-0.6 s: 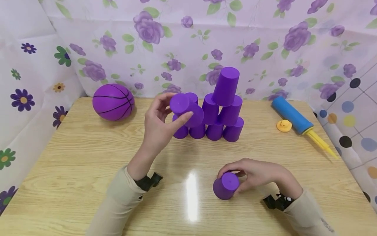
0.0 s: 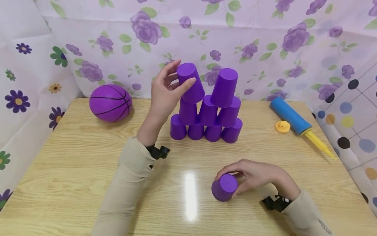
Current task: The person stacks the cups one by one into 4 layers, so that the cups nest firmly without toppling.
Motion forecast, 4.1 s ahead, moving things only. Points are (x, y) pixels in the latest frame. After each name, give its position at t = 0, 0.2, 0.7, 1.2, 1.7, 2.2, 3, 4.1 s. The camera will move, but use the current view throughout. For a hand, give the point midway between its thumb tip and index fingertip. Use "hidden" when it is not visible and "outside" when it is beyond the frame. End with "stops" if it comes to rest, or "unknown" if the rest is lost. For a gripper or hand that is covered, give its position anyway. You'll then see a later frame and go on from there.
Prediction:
purple plastic cup: (191, 83) (197, 84) (199, 86) stops
purple plastic cup: (224, 187) (224, 187) (225, 187) (225, 187) (225, 188) (224, 185) (226, 116) (221, 49)
left hand: (186, 73) (191, 74) (195, 76) (197, 77) (198, 81) stops
right hand: (222, 186) (222, 185) (222, 185) (223, 185) (223, 185) (221, 182) (222, 117) (218, 38)

